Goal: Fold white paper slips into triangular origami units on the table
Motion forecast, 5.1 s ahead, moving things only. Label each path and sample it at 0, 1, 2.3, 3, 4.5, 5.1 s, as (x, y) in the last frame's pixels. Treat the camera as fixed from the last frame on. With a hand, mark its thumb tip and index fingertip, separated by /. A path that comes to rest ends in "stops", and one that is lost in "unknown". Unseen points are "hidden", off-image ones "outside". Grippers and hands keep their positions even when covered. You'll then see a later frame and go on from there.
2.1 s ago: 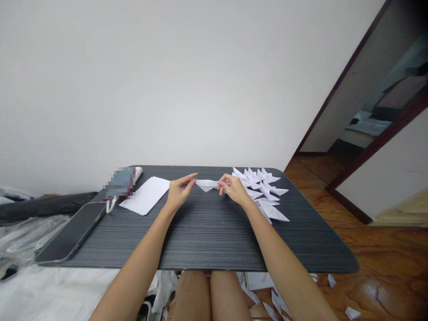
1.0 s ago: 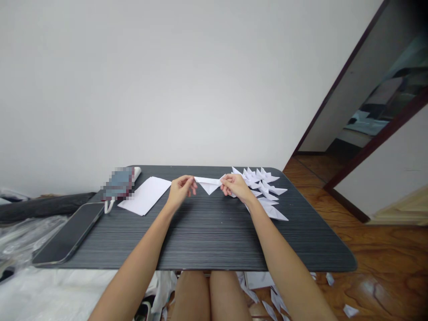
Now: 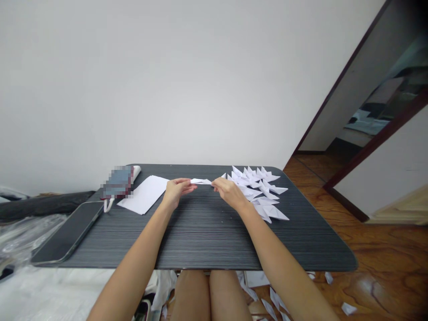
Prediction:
left hand: (192, 183)/(192, 181) (191, 183)/(193, 181) (195, 180)/(196, 178) (194, 179)/(192, 177) (201, 187)/(199, 189) (209, 193)/(208, 180)
right hand: (217, 185)/(211, 189) (217, 182)/(210, 182) (215, 179)/(214, 177) (215, 177)/(216, 176) (218, 180)/(222, 180) (213, 179)/(213, 180)

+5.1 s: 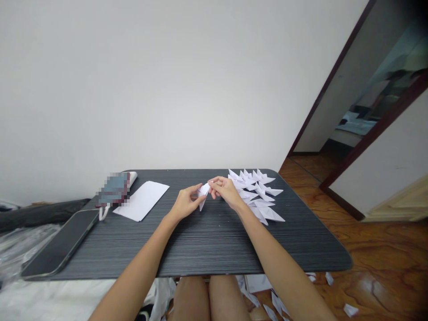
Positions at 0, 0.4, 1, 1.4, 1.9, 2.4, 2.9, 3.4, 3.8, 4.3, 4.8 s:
left hand: (206, 198)/(205, 185) (202, 191)/(206, 182) (202, 193)/(206, 186) (196, 187)/(200, 181) (202, 191)/(199, 182) (201, 191)/(205, 187) (198, 188)/(201, 185) (202, 192)/(204, 185) (202, 192)/(202, 183) (201, 191)/(205, 186) (199, 189)/(200, 184)
right hand: (210, 184)/(210, 185) (204, 190)/(200, 193) (206, 189)/(203, 194) (208, 186)/(200, 181) (207, 191)/(199, 185) (210, 187)/(205, 182) (212, 187)/(205, 184) (215, 182)/(211, 178) (213, 190)/(206, 181) (209, 191)/(204, 186) (211, 186)/(213, 184)

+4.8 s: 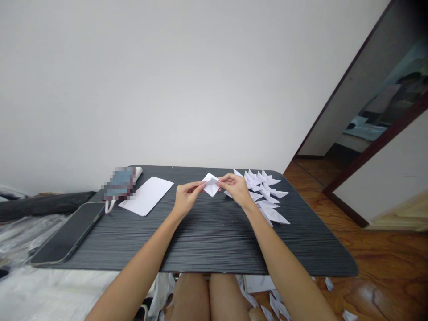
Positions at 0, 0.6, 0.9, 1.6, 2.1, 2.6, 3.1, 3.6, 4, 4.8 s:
white folded paper boat: (211, 185) (212, 186) (211, 188) (210, 185) (208, 187) (210, 187) (212, 188) (212, 189) stops
left hand: (205, 187)/(206, 182) (205, 186)/(203, 186) (205, 186)/(204, 181) (206, 188)/(207, 190) (208, 190)/(208, 188) (208, 188)/(209, 191) (201, 185)/(205, 184) (204, 186)/(208, 185) (207, 187)/(211, 195) (209, 189)/(213, 191)
right hand: (217, 184)/(219, 183) (217, 182)/(222, 184) (217, 183)/(219, 179) (215, 189)/(212, 187) (213, 189)/(206, 189) (212, 188)/(207, 191) (219, 187)/(211, 182) (219, 189)/(211, 187) (218, 194)/(209, 195) (213, 189)/(209, 188)

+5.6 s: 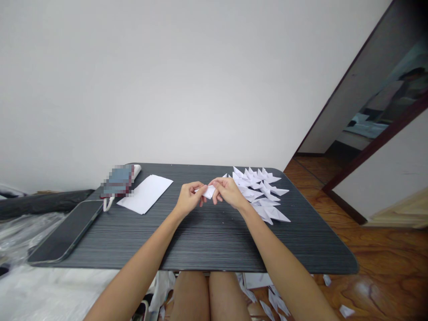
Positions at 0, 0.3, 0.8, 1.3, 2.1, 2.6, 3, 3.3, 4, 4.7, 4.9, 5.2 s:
left hand: (209, 186)/(208, 194) (208, 185)/(211, 191) (210, 190)/(214, 183) (206, 189)/(207, 181) (210, 190)/(205, 179) (214, 194)/(215, 196) (208, 190)/(209, 185) (206, 191)/(208, 189) (208, 196)/(210, 187) (209, 203)/(210, 189) (208, 203)/(210, 191) (207, 197)/(208, 189)
right hand: (212, 182)/(207, 187) (214, 180)/(211, 185) (208, 185)/(206, 178) (212, 188)/(201, 176) (208, 185)/(207, 181) (211, 183)/(209, 186) (208, 187)/(204, 189) (208, 189)/(204, 191) (218, 181)/(214, 183) (213, 192)/(209, 194) (214, 191)/(210, 194) (215, 188)/(211, 190)

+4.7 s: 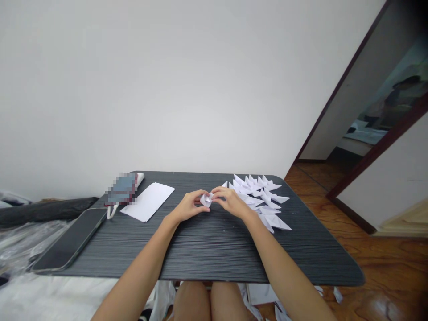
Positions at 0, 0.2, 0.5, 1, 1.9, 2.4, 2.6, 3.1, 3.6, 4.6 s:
white folded paper boat: (207, 200) (207, 200) (207, 196) (209, 193) (206, 190) (209, 191) (209, 191) (209, 194) (210, 195) (210, 190)
left hand: (210, 211)/(211, 197) (210, 211)/(211, 199) (208, 205)/(210, 196) (206, 199)/(208, 193) (201, 195)/(203, 193) (203, 196)/(209, 192) (204, 195)/(210, 191) (210, 205)/(212, 191) (207, 203)/(208, 200) (204, 194)/(203, 182)
right hand: (214, 200)/(210, 202) (215, 199)/(211, 201) (217, 196)/(213, 198) (215, 197)/(212, 194) (210, 197)/(207, 193) (211, 196)/(209, 194) (210, 198)/(208, 195) (213, 197)/(212, 198) (215, 198)/(214, 199) (216, 195)/(218, 196)

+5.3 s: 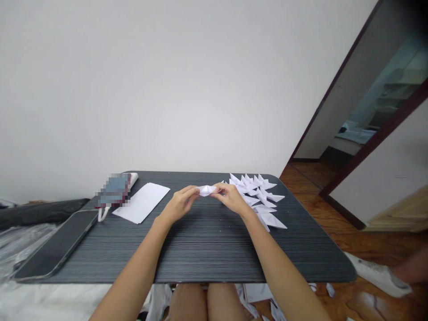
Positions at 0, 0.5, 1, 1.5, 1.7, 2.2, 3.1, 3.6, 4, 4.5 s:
white folded paper boat: (207, 191) (206, 191) (204, 190) (204, 198) (202, 196) (206, 199) (204, 193) (219, 204) (223, 215) hidden
left hand: (197, 196)/(203, 194) (202, 197)/(202, 195) (199, 190)/(199, 184) (203, 196)/(203, 200) (204, 198)/(203, 202) (202, 197)/(206, 205) (199, 197)/(200, 206) (169, 193)/(162, 185) (164, 192)/(160, 193) (170, 197)/(162, 192)
right hand: (212, 195)/(214, 197) (210, 196)/(211, 196) (210, 190)/(216, 187) (207, 191)/(205, 195) (203, 197)/(204, 196) (210, 190)/(208, 197) (211, 193)/(204, 191) (229, 194)/(219, 194) (220, 197)/(208, 199) (208, 216)/(202, 206)

